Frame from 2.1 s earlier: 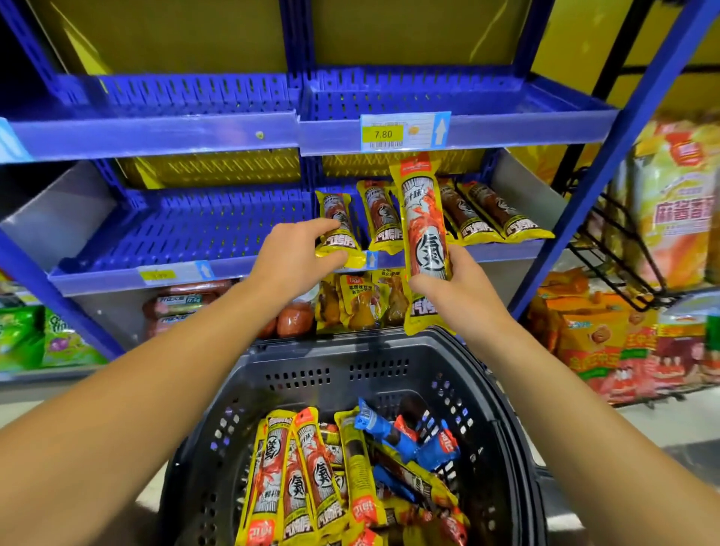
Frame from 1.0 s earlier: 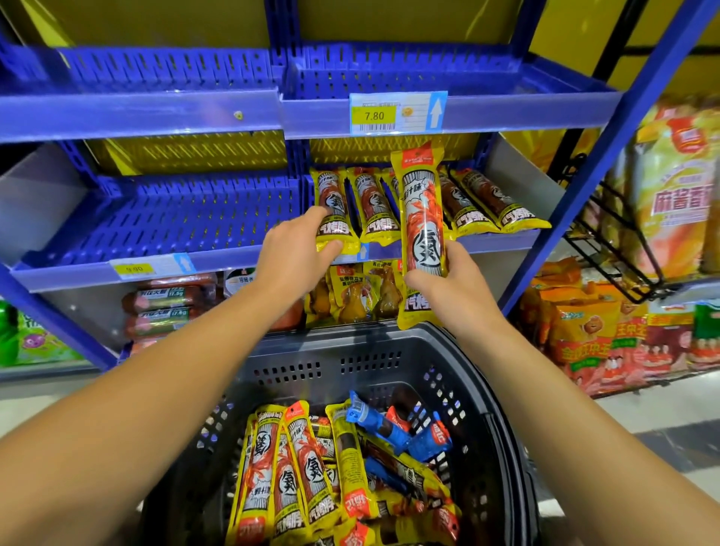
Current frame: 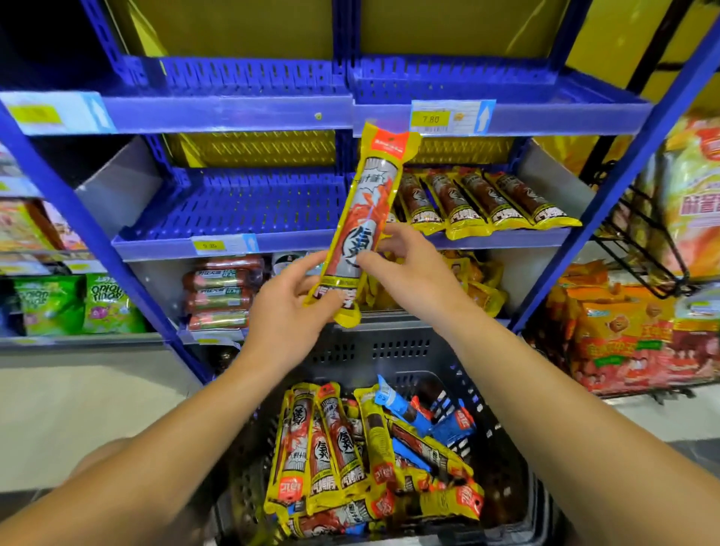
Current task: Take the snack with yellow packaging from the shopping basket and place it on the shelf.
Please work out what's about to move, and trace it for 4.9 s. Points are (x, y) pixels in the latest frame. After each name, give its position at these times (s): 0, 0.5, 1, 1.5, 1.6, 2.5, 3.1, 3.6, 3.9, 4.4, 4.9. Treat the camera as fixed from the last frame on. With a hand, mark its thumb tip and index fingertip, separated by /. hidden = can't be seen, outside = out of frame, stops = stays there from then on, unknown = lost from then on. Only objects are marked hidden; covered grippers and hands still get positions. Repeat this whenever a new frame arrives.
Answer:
yellow sausage-shaped snack pack: (363, 222) (298, 226) (308, 201) (316, 200) stops
yellow sausage-shaped snack pack: (342, 439) (342, 439) (342, 439) (342, 439) (342, 439) (342, 439) (342, 439) (342, 439) (343, 431) (300, 412) (232, 405)
yellow sausage-shaped snack pack: (296, 444) (296, 444) (296, 444) (296, 444) (296, 444) (296, 444) (296, 444) (296, 444) (296, 444) (297, 436) (297, 428)
left hand: (342, 292)/(331, 252) (284, 265)/(275, 237) (312, 209)/(296, 197) (316, 210)/(310, 192) (318, 210)/(313, 192) (336, 269)/(327, 232) (326, 434)/(317, 392) (320, 442)/(307, 414) (318, 438)/(308, 406) (304, 404)/(300, 389) (232, 381)/(232, 367)
right hand: (355, 250)/(371, 227) (370, 237)/(386, 197) (375, 234)/(390, 200) (372, 236)/(384, 203) (372, 234)/(384, 201) (362, 305)/(373, 249) (383, 447)/(392, 394) (335, 453)/(348, 420) (343, 445)/(359, 417) (299, 460)/(316, 407) (275, 448)/(305, 416)

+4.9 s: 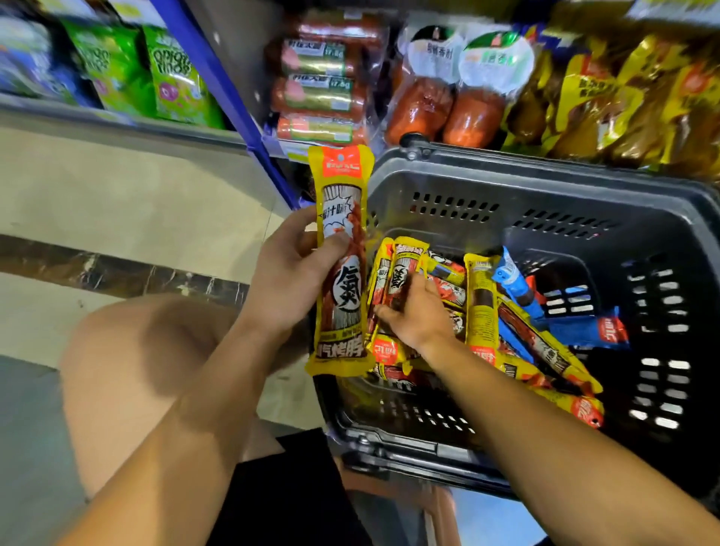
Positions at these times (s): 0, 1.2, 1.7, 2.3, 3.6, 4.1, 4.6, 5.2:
yellow sausage-shaped snack pack: (341, 261) (428, 301) (461, 322) (447, 305) outside outside outside outside
yellow sausage-shaped snack pack: (398, 287) (598, 399) outside (686, 532) hidden hidden hidden outside
left hand: (347, 233)/(345, 211) (437, 269)/(450, 281) (463, 303)/(482, 282) (473, 274)/(499, 264) outside outside outside outside
right hand: (374, 305)/(409, 276) (499, 332)/(524, 302) (549, 332)/(542, 312) (631, 397)/(640, 366) outside outside outside outside

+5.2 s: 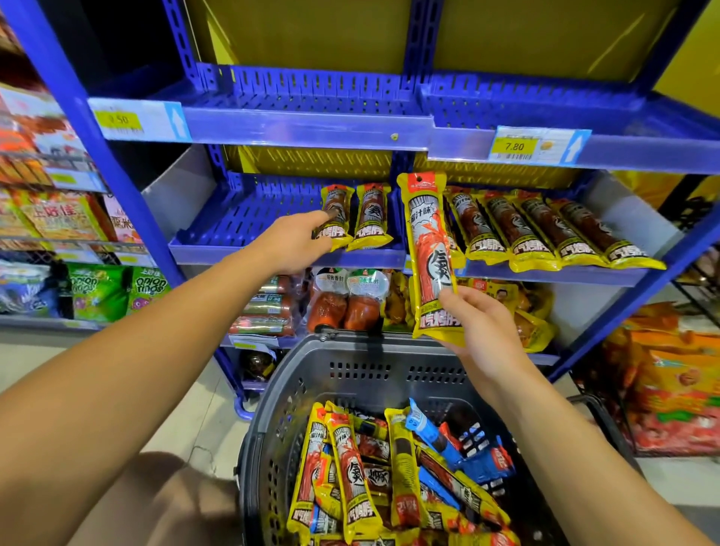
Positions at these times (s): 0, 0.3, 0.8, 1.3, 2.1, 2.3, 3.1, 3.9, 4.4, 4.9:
yellow sausage-shaped snack pack: (430, 257) (427, 260) (396, 260) (299, 251) (296, 217) stops
left hand: (328, 235)/(331, 205) (327, 232)/(335, 205) (344, 239)/(353, 221) (299, 269)/(290, 218) (289, 204)/(287, 203) (298, 202)/(284, 195) (315, 247)/(301, 211) (362, 476)/(339, 444) (367, 478)/(351, 456) (356, 472)/(347, 446)
right hand: (436, 285)/(435, 286) (434, 288)/(431, 283) (402, 297)/(406, 280) (338, 285)/(352, 249) (363, 241)/(380, 208) (363, 242)/(379, 209) (353, 280)/(366, 233) (408, 497)/(417, 446) (413, 497)/(411, 449) (412, 524)/(386, 461)

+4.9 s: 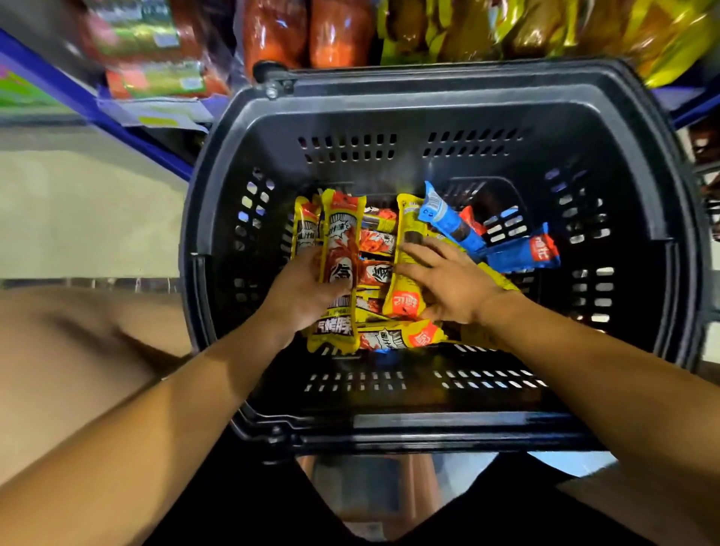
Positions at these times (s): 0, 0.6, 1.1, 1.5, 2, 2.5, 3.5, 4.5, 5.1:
yellow sausage-shaped snack pack: (340, 270) (353, 254) (372, 276) (342, 244) (198, 124) hidden outside outside outside
yellow sausage-shaped snack pack: (408, 259) (430, 245) (411, 282) (446, 244) (555, 145) hidden hidden hidden hidden
left hand: (352, 281)/(340, 250) (358, 289)/(354, 253) (381, 307)/(377, 272) (352, 281)/(351, 233) (216, 299)/(87, 88) unknown
right hand: (421, 319)/(392, 260) (493, 166)/(411, 187) (386, 318)/(394, 290) (431, 271)/(456, 216) (471, 303)/(604, 63) unknown

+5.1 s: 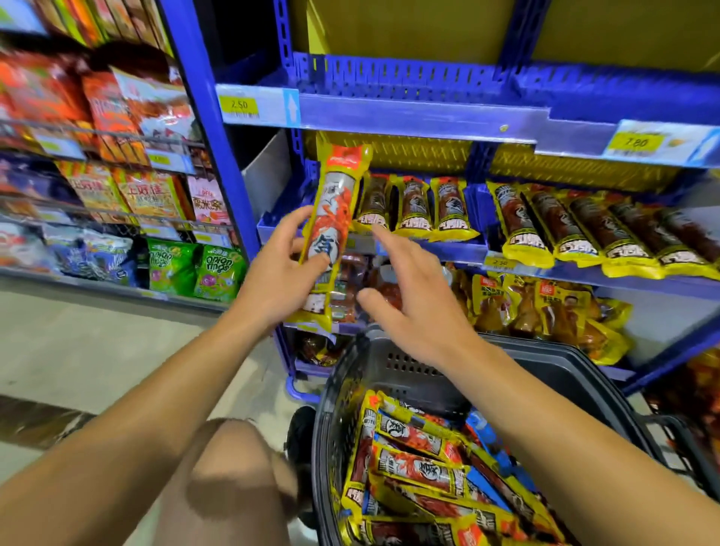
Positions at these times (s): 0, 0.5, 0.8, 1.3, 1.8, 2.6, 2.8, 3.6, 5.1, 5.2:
yellow sausage-shaped snack pack: (330, 231) (304, 191) (302, 194) (301, 195) (296, 214) stops
yellow sausage-shaped snack pack: (411, 533) (411, 533) (411, 533) (411, 533) (411, 533) (426, 533) (438, 503) (431, 474) (432, 439) (432, 445)
yellow sausage-shaped snack pack: (512, 495) (512, 495) (512, 495) (512, 495) (512, 495) (512, 495) (509, 492) (496, 480) (502, 453) (499, 447)
left hand: (325, 256)/(317, 206) (287, 196)/(276, 197) (290, 209)/(290, 197) (304, 219)/(297, 208) (379, 342)/(371, 296) (422, 480)/(415, 444) (431, 479)/(424, 440) (436, 476)/(442, 470) (442, 446)/(441, 444) (447, 443)/(438, 443)
right hand: (360, 288)/(373, 222) (387, 242)/(402, 193) (387, 247)/(400, 199) (393, 259)/(406, 211) (414, 372)/(426, 313) (470, 537)/(461, 518) (468, 494)/(486, 499) (505, 509)/(518, 482) (524, 432)/(528, 437) (521, 421)/(526, 433)

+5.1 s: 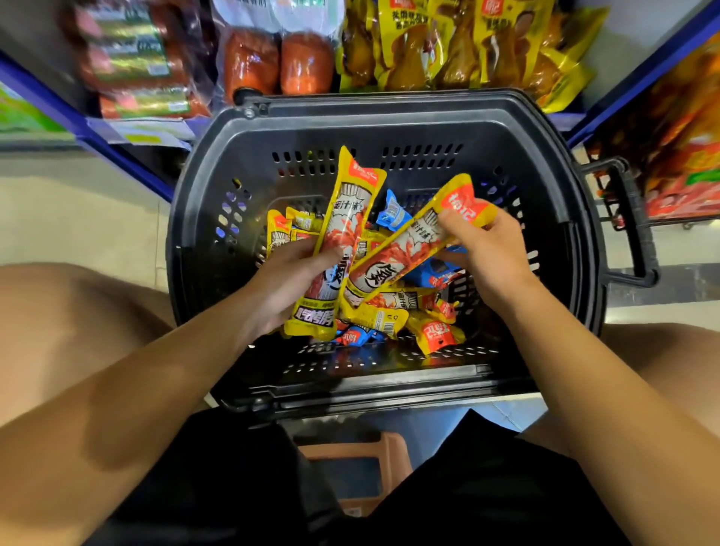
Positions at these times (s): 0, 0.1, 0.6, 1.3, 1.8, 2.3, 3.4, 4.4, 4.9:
yellow sausage-shaped snack pack: (335, 245) (335, 252) (338, 249) (283, 236) outside outside outside outside outside
yellow sausage-shaped snack pack: (414, 242) (411, 237) (409, 226) (410, 202) outside outside outside outside outside
left hand: (341, 251)/(345, 249) (344, 246)/(343, 248) (340, 243)/(352, 251) (302, 291)/(301, 242) outside outside outside outside outside
right hand: (438, 213)/(442, 218) (436, 200)/(441, 213) (371, 256)/(376, 243) (403, 257)/(403, 233) (310, 145)/(322, 57) outside outside outside outside

